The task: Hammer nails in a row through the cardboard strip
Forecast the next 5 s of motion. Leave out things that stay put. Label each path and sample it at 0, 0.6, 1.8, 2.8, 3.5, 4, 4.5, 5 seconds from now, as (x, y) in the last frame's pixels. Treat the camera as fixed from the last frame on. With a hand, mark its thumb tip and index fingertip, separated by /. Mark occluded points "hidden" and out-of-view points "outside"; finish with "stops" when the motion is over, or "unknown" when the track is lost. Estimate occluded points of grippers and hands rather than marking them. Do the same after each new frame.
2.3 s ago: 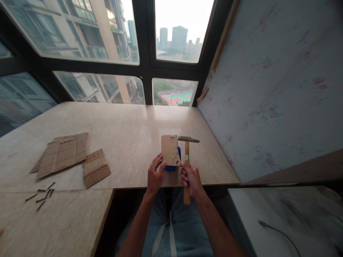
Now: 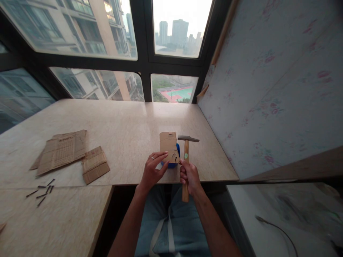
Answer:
wooden-handled hammer: (186, 161) (202, 174) (201, 169) stops
dark metal nail: hidden hidden (40, 201) (163, 152) (171, 156) stops
left hand: (167, 162)/(169, 156) (66, 247)/(60, 240) (41, 201)/(46, 198) (166, 154)/(163, 152) (170, 157)/(172, 157) stops
right hand: (182, 159)/(183, 165) (195, 176)/(195, 179) (194, 176)/(198, 175) (197, 169)/(200, 173) stops

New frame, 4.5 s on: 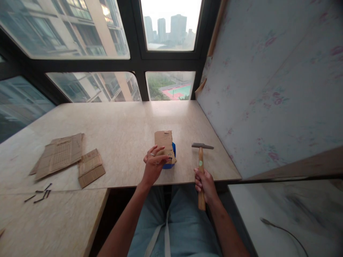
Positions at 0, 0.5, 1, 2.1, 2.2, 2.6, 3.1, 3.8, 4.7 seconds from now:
wooden-handled hammer: (201, 169) (199, 171) (202, 168) (190, 166) (190, 166) (190, 166) (190, 166) (190, 168) (192, 165)
right hand: (195, 168)/(199, 174) (193, 169)/(197, 174) (197, 170)/(196, 172) (198, 181)/(201, 187) (198, 181)/(201, 187) (199, 180)/(202, 186) stops

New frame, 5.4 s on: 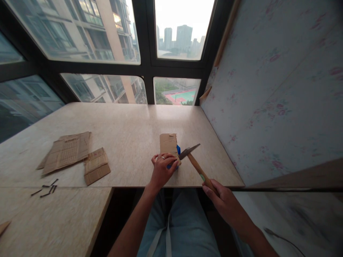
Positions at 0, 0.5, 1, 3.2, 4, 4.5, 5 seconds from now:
wooden-handled hammer: (200, 171) (199, 171) (198, 170) hidden hidden (215, 188) (210, 174)
dark metal nail: hidden hidden hidden (38, 199) (58, 186) (145, 163) (163, 157)
left hand: (177, 162)/(178, 161) (177, 164)/(177, 161) (174, 162)/(176, 163) (38, 203)/(44, 197) (57, 187)/(57, 185) (146, 164)/(146, 162) (165, 157)/(161, 155)

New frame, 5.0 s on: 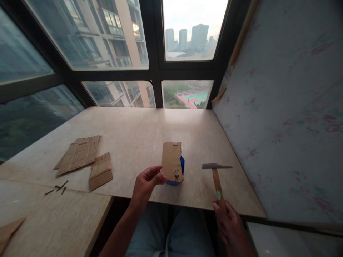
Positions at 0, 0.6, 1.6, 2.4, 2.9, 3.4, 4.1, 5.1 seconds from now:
wooden-handled hammer: (219, 196) (213, 202) (192, 187) (192, 188) (192, 187) (192, 188) (203, 190) (198, 186)
dark metal nail: (162, 171) (171, 174) (171, 174) (176, 175) stops
left hand: (164, 174)/(161, 168) (170, 173)/(169, 173) (171, 174)/(171, 173) (175, 174)/(175, 174) (175, 175)/(176, 174) stops
right hand: (215, 204)/(213, 206) (206, 196)/(201, 197) (180, 185)/(187, 178) (185, 180)/(189, 178) (184, 180)/(188, 178) (184, 180)/(188, 177) (197, 179)/(197, 182) (187, 183)/(189, 180)

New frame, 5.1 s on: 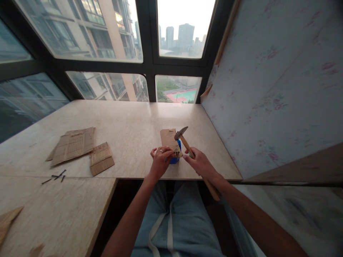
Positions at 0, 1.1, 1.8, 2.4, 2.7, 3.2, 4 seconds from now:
wooden-handled hammer: (193, 157) (194, 161) (193, 161) (195, 155) (197, 161) (189, 160) (190, 163)
right hand: (185, 156)/(186, 155) (192, 165)/(197, 171) (191, 165)/(194, 170) (193, 159)/(196, 165) (187, 157)/(191, 163) (181, 151)/(183, 156) (183, 154)/(185, 158)

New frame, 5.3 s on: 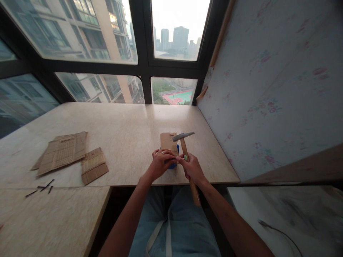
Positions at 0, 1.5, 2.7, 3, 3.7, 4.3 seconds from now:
wooden-handled hammer: (188, 163) (189, 165) (194, 165) (194, 166) (191, 164) (191, 166)
right hand: (178, 157)/(180, 159) (181, 157)/(183, 160) (188, 166)/(192, 173) (192, 171)/(197, 179) (190, 170)/(197, 177) (189, 171)/(194, 177)

